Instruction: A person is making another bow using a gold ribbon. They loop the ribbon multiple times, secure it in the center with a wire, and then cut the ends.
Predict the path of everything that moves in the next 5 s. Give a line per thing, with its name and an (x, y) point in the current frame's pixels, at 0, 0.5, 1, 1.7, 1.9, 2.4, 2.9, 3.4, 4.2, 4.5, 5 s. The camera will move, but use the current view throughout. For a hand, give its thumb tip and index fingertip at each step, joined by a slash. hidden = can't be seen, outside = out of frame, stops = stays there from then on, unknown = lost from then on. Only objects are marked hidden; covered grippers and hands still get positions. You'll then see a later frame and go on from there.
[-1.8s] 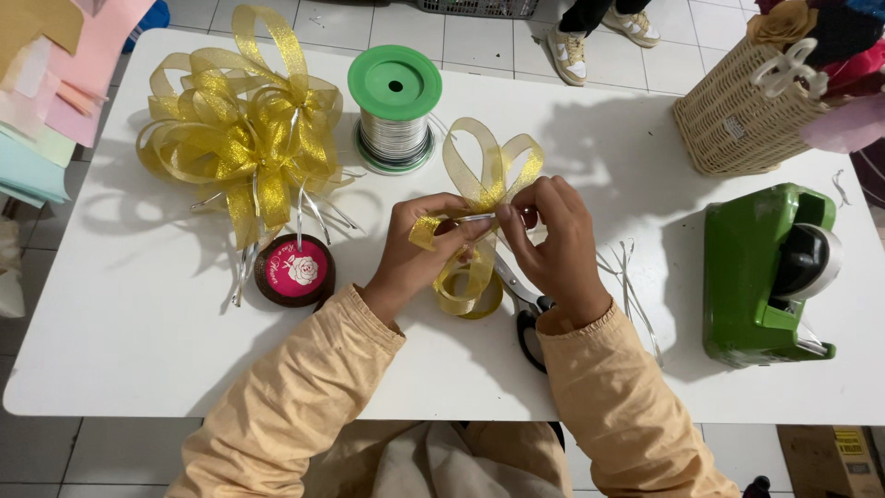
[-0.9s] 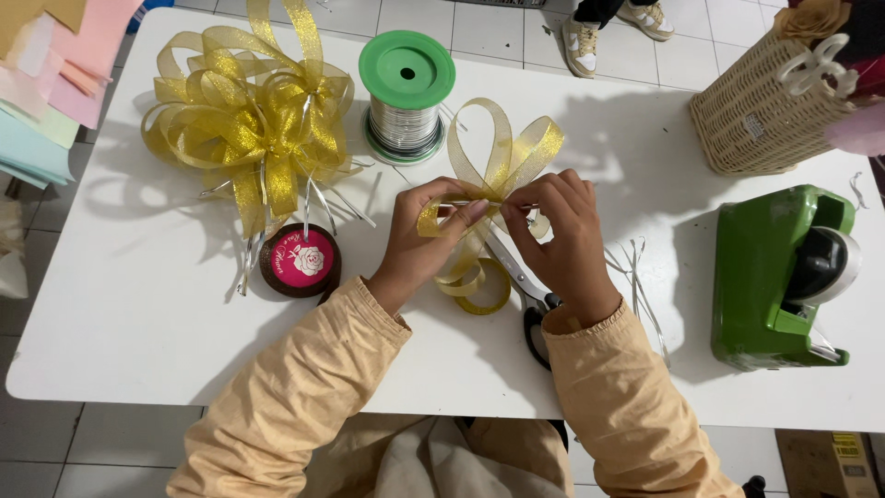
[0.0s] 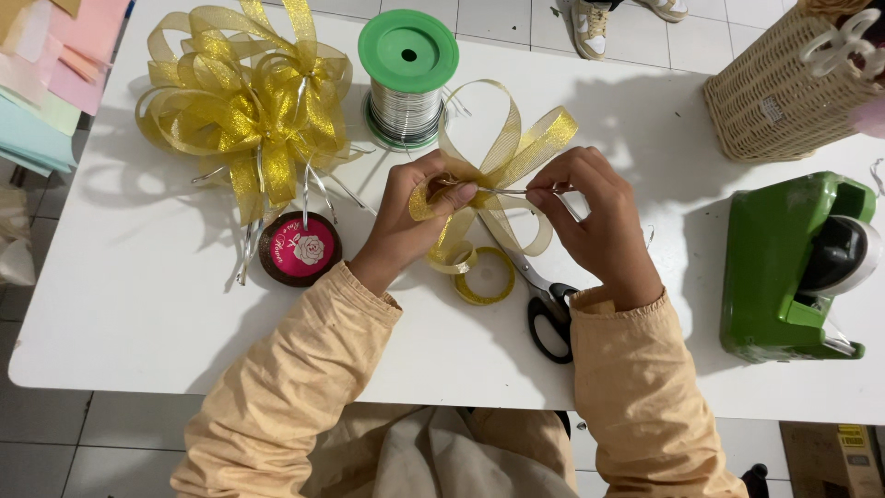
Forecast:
gold ribbon bow: (487, 185) (477, 244) (469, 246) (444, 224) (430, 205) (442, 296) (447, 261) (416, 216) (410, 230) (410, 233) (466, 254)
silver twist-tie wire: (512, 192) (518, 229) (528, 248) (510, 219) (516, 199) (509, 240) (524, 189) (499, 170) (503, 177) (504, 176) (509, 186)
left hand: (475, 186)/(480, 182) (496, 225)/(492, 222) (488, 244)/(488, 227) (447, 211)/(471, 198) (446, 193)/(454, 182) (483, 307)/(485, 303) (456, 262)/(485, 248) (450, 203)/(455, 182) (439, 218)/(452, 201) (434, 217)/(447, 203) (501, 263)/(508, 229)
right hand: (530, 190)/(533, 189) (537, 229)/(537, 226) (543, 253)/(553, 247) (595, 140)/(568, 141) (592, 151)/(605, 126) (521, 194)/(489, 185) (569, 168)/(600, 145) (542, 183)/(543, 176) (540, 188)/(542, 187) (555, 179)/(552, 178) (489, 263)/(488, 182)

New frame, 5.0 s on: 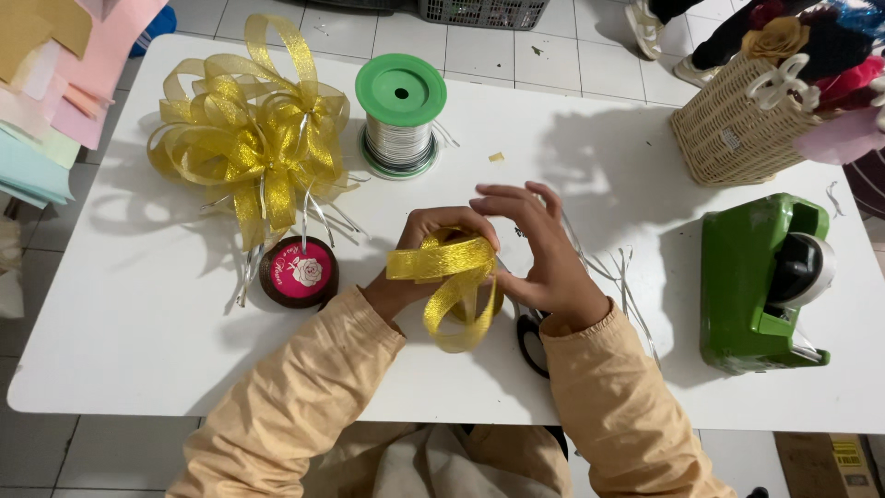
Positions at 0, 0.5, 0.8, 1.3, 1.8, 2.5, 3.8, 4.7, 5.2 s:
gold ribbon bow: (456, 273) (467, 293) (477, 260) (480, 240) (506, 233) (460, 278) (436, 257) (393, 230) (445, 266)
silver twist-tie wire: (495, 210) (500, 220) (503, 225) hidden hidden (505, 239) (509, 201) (470, 138) (483, 189)
left hand: (489, 280)/(495, 249) (491, 296)/(510, 276) (483, 268)/(493, 228) (485, 232)/(481, 211) (479, 222)/(496, 217) (472, 288)/(487, 257) (468, 251)/(472, 240) (400, 216)/(421, 198) (468, 268)/(485, 246)
right hand: (478, 280)/(476, 207) (501, 281)/(493, 234) (494, 256)/(500, 210) (498, 230)/(496, 221) (500, 229)/(503, 221) (509, 250)/(503, 236) (560, 181)/(551, 191) (580, 176)/(575, 174) (492, 280)/(475, 202)

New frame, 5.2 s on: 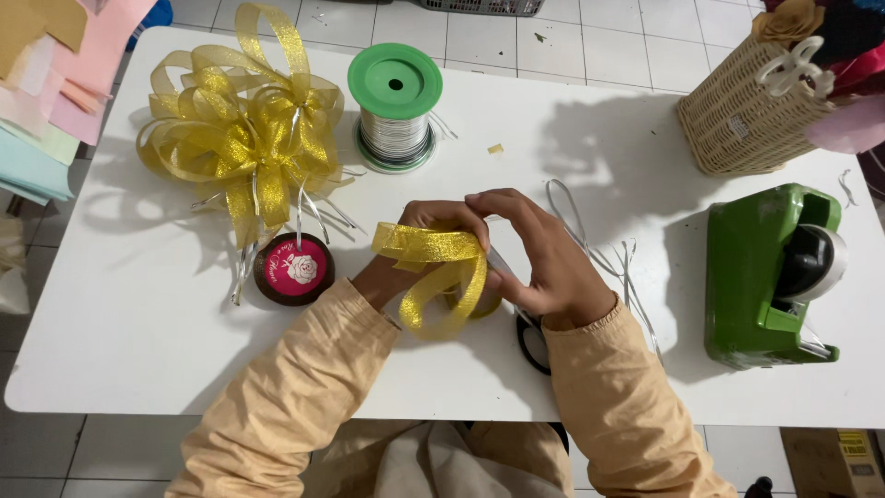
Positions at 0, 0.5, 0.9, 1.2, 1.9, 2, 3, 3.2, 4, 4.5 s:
gold ribbon bow: (442, 263) (437, 258) (450, 261) (455, 260) (475, 238) (474, 239) (448, 264) (450, 263) (460, 254) (461, 258)
silver twist-tie wire: (480, 184) (491, 223) (509, 234) (511, 232) (500, 191) (496, 191) (511, 234) (514, 235) (494, 225) (511, 227)
left hand: (465, 265)/(483, 242) (458, 265)/(472, 244) (482, 244)/(485, 246) (476, 253)/(485, 242) (478, 226)/(488, 210) (481, 230)/(487, 210) (465, 265)/(483, 238) (464, 261)/(483, 238) (471, 230)/(484, 221) (479, 233)/(491, 216)
right hand: (490, 278)/(472, 197) (486, 244)/(476, 208) (491, 241)/(486, 219) (488, 249)/(489, 223) (495, 219)/(502, 215) (494, 220)/(502, 214) (491, 250)/(494, 226) (493, 246)/(499, 234) (497, 227)/(483, 218) (494, 228)/(493, 220)

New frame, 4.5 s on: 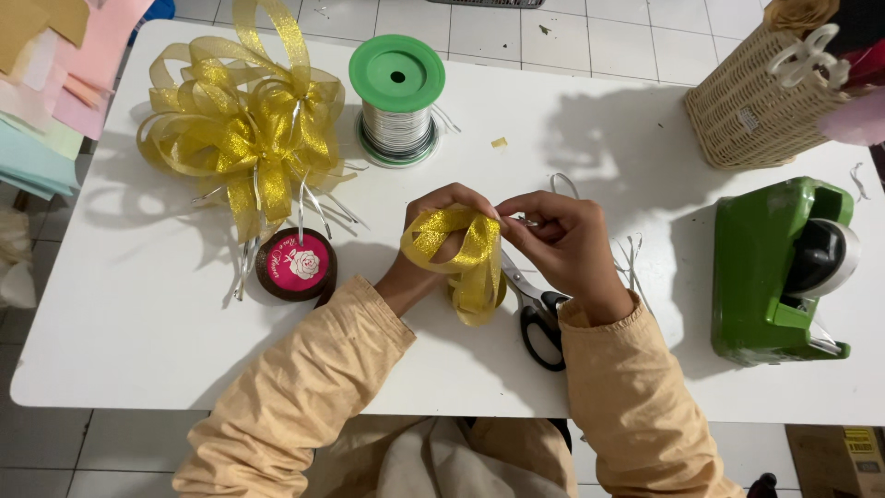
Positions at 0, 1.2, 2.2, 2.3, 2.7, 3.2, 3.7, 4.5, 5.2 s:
gold ribbon bow: (463, 252) (530, 215) (478, 224) (484, 236) (481, 246) (497, 235) (505, 230) (523, 190) (560, 174)
silver twist-tie wire: (514, 220) hidden hidden hidden hidden hidden hidden (550, 203) (542, 213)
left hand: (481, 226)/(494, 209) (473, 217)/(497, 210) (494, 218)/(492, 209) (501, 243)/(501, 222) (474, 268)/(500, 222) (491, 250)/(502, 216) (498, 238)/(503, 216) (491, 206)/(470, 198) (492, 270)/(472, 240)
right hand: (497, 221)/(495, 213) (537, 201)/(531, 224) (490, 229)/(488, 223) (493, 228)/(491, 220) (495, 253)/(488, 250) (487, 241)/(491, 241) (507, 243)/(509, 239) (524, 197)/(528, 189) (552, 182)/(561, 181)

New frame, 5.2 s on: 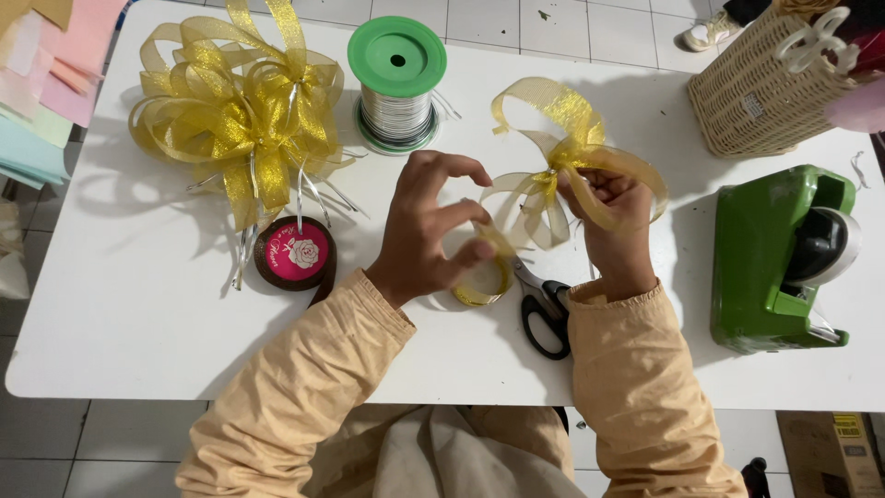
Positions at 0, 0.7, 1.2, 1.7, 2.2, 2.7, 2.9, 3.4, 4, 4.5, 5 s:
gold ribbon bow: (564, 163) (505, 209) (503, 213) (509, 217) (505, 231) (498, 250) (496, 251) (510, 237) (518, 201) (506, 235) (509, 204)
silver twist-tie wire: (546, 202) (538, 212) (530, 216) (529, 221) (524, 230) (520, 250) (520, 252) (533, 233) (536, 204) (516, 242) (538, 208)
left hand: (498, 260)/(476, 229) (472, 199)/(490, 200) (498, 229)/(497, 224) (516, 231)/(504, 220) (514, 258)/(515, 226) (501, 293)/(531, 211) (500, 291)/(524, 184) (513, 270)/(497, 199) (501, 206)/(481, 189) (523, 246)/(542, 186) (490, 210)/(492, 185)
right hand: (556, 171)/(565, 170) (521, 216)/(519, 204) (511, 224)/(510, 216) (509, 232)/(520, 235) (500, 241)/(518, 233) (496, 275)/(513, 270) (502, 272)/(520, 271) (518, 256)/(533, 247) (508, 207)/(528, 209) (508, 246)/(520, 226) (514, 221)/(529, 208)

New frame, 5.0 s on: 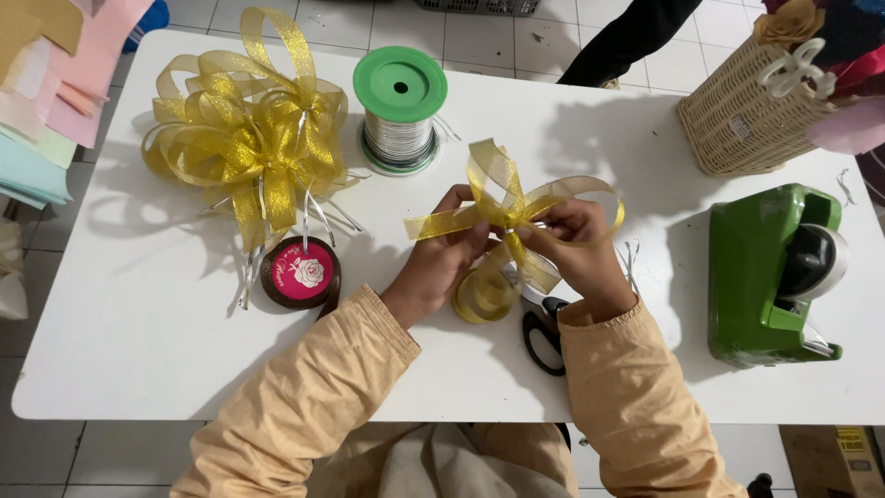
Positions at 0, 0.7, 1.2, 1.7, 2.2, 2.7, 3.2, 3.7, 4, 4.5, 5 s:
gold ribbon bow: (509, 221) (505, 231) (508, 231) (511, 243) (505, 263) (456, 230) (479, 230) (487, 234) (481, 232) stops
silver twist-tie wire: (536, 225) (530, 231) hidden hidden hidden (529, 205) (519, 221) (561, 198) (585, 184) (589, 190) (593, 197)
left hand: (490, 228)/(491, 203) (505, 244)/(512, 204) (511, 248)/(514, 217) (510, 239)/(516, 232) (510, 266)/(510, 264) (465, 230)/(457, 230) (488, 233)/(480, 233) (493, 235)/(493, 226) (489, 242)/(492, 228) (483, 244)/(487, 235) (488, 238)/(497, 226)
right hand: (514, 237)/(528, 225) (501, 241)/(509, 235) (514, 241)/(514, 242) (509, 254)/(512, 250) (520, 251)/(521, 249) (578, 188)/(578, 191) (506, 221)/(514, 221) (507, 229)/(515, 228) (505, 223)/(512, 224) (506, 230)/(511, 232) (504, 226)/(503, 235)

